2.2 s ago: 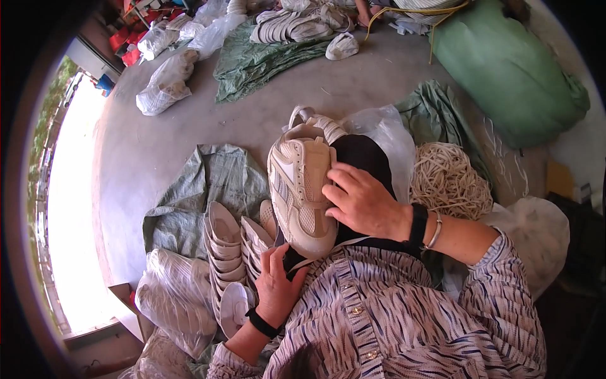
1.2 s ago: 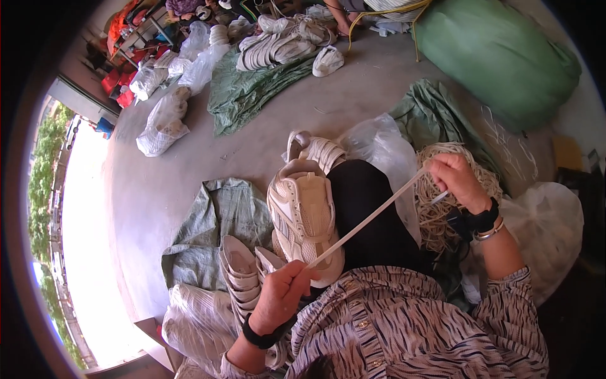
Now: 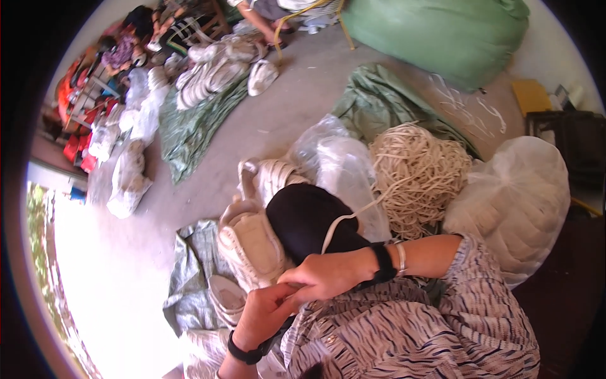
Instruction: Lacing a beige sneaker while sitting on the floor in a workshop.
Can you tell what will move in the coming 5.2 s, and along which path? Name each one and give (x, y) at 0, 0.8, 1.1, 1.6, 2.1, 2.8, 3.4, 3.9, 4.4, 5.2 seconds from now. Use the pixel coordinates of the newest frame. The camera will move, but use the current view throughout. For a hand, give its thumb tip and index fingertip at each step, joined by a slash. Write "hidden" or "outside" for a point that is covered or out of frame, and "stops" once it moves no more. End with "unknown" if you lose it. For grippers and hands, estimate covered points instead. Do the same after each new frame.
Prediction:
beige sneaker: (252, 248) (268, 257) (268, 258) (265, 256) (268, 255) (266, 255) stops
flat cream shoelace: (337, 223) (314, 249) (310, 249) (346, 235) (345, 236) (346, 235) (346, 241) (308, 265) (333, 227) (279, 263)
left hand: (299, 298)/(298, 299) (253, 245)/(236, 222) (250, 252)/(232, 221) (265, 269)/(249, 244) (267, 266)/(249, 249) (263, 273)/(261, 261) (263, 271)/(263, 269) (235, 268)/(240, 270) (252, 214)/(249, 207) (111, 335)/(109, 328)
right hand: (294, 297)/(294, 295) (262, 229)/(264, 225) (258, 227)/(257, 223) (288, 257)/(287, 255) (289, 257)/(289, 254) (287, 261)/(290, 256) (278, 266)/(282, 264) (353, 262)/(355, 265) (521, 112)/(513, 98) (415, 116)/(410, 102)

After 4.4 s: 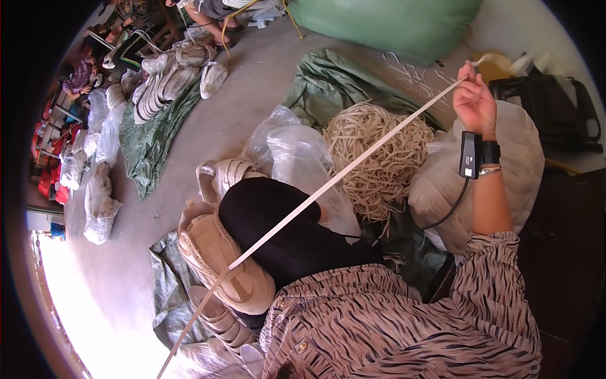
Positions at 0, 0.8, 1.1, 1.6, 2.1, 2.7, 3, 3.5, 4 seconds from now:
flat cream shoelace: (289, 218) (237, 260) (245, 258) (267, 266) (251, 263) (259, 264) (259, 266) (255, 275) (264, 272)
left hand: (210, 216)/(207, 210) (108, 361)/(104, 354) (221, 252)/(227, 249) (248, 253)/(244, 253) (237, 256)/(237, 261) (247, 258)/(242, 254) (246, 260)/(243, 256) (242, 268)/(240, 258) (228, 251)/(234, 251)
right hand: (480, 75)/(470, 62) (362, 93)/(357, 80) (242, 234)/(228, 225) (261, 244)/(258, 236) (253, 257)/(259, 256) (258, 260)/(262, 257) (254, 261)/(262, 268) (246, 264)/(244, 253) (251, 262)/(244, 254)

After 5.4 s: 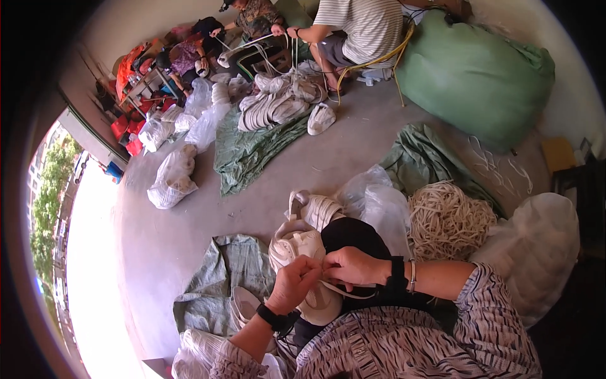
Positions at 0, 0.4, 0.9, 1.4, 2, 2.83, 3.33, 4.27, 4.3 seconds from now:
flat cream shoelace: (336, 290) (341, 289) (350, 295) (349, 293) (346, 295) (344, 290) (339, 287) (336, 281) (334, 283)
left hand: (318, 270)/(318, 270) (314, 267)/(313, 248) (318, 272)/(317, 247) (317, 271)/(317, 256) (319, 274)/(314, 253) (300, 282)/(304, 282) (295, 277)/(296, 263) (302, 285)/(304, 286) (302, 286)/(304, 288)
right hand: (326, 278)/(327, 277) (328, 254)/(330, 253) (338, 245)/(338, 238) (342, 252)/(338, 249) (333, 249)/(333, 244) (319, 249)/(318, 244) (329, 249)/(327, 245) (305, 246)/(307, 243) (309, 239)/(310, 238)

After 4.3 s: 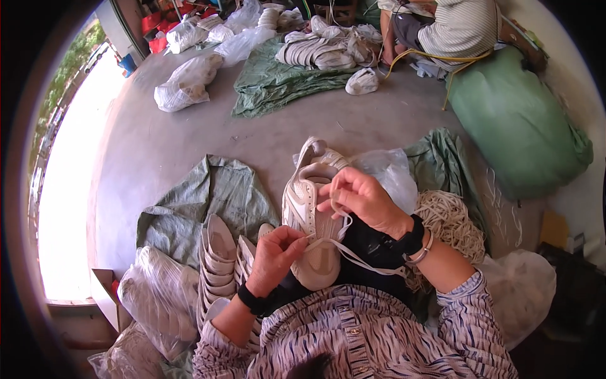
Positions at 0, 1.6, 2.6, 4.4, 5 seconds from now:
flat cream shoelace: (341, 248) (327, 243) (338, 242) (417, 200) (338, 222)
left hand: (302, 239)/(302, 242) (317, 238)/(313, 218) (322, 209)/(328, 209) (370, 220)/(370, 229) (289, 246)/(305, 241)
right hand: (335, 191)/(335, 190) (319, 237)/(315, 232) (337, 188)/(332, 189) (567, 75)/(563, 85) (366, 242)/(360, 243)

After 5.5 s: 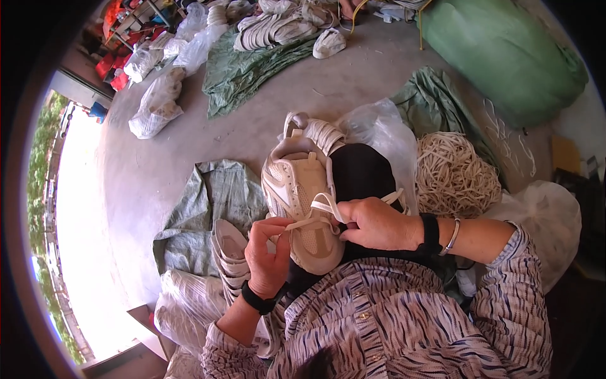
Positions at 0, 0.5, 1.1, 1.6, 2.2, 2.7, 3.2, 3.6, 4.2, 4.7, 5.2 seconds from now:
flat cream shoelace: (322, 210) (327, 207) (335, 193) (306, 159) (306, 171) (331, 218) (326, 213) (324, 215) (318, 217) stops
left hand: (288, 234)/(282, 228) (312, 227)/(314, 219) (322, 227)/(321, 220) (318, 232)/(320, 222) (304, 226)/(284, 205) (320, 218)/(313, 218) (168, 211)/(172, 209) (119, 285)/(125, 282) (297, 230)/(286, 234) (283, 225)/(286, 229) (286, 227)/(286, 226)
right hand: (346, 236)/(338, 221) (340, 221)/(343, 217) (341, 223)/(348, 230) (302, 61)/(311, 82) (285, 129)/(313, 126) (375, 212)/(394, 195) (496, 132)/(490, 135) (503, 154)/(500, 160) (345, 215)/(350, 215) (338, 217)/(344, 216) (341, 210)/(338, 204)

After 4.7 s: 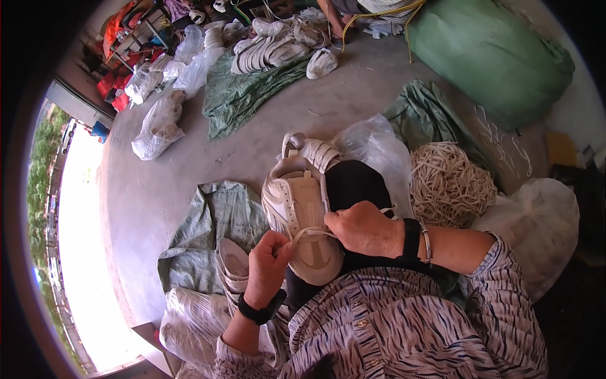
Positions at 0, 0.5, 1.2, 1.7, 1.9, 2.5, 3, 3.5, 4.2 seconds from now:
flat cream shoelace: (312, 231) (312, 232) (323, 227) (313, 232) (313, 228) (316, 229) (332, 228) (310, 248) (291, 234)
left hand: (283, 239)/(286, 243) (286, 241)/(286, 240) (295, 229)/(294, 222) (298, 225)/(298, 213) (302, 220)/(305, 200) (319, 204)/(316, 195) (322, 218)/(319, 211) (298, 211)/(293, 208) (163, 217)/(166, 215)
right hand: (335, 229)/(341, 228) (338, 223)/(334, 217) (339, 225)/(336, 218) (338, 228)/(328, 219) (334, 225)/(324, 219) (338, 222)/(332, 218) (338, 221)/(336, 217) (298, 238)/(295, 232) (381, 179)/(376, 177)

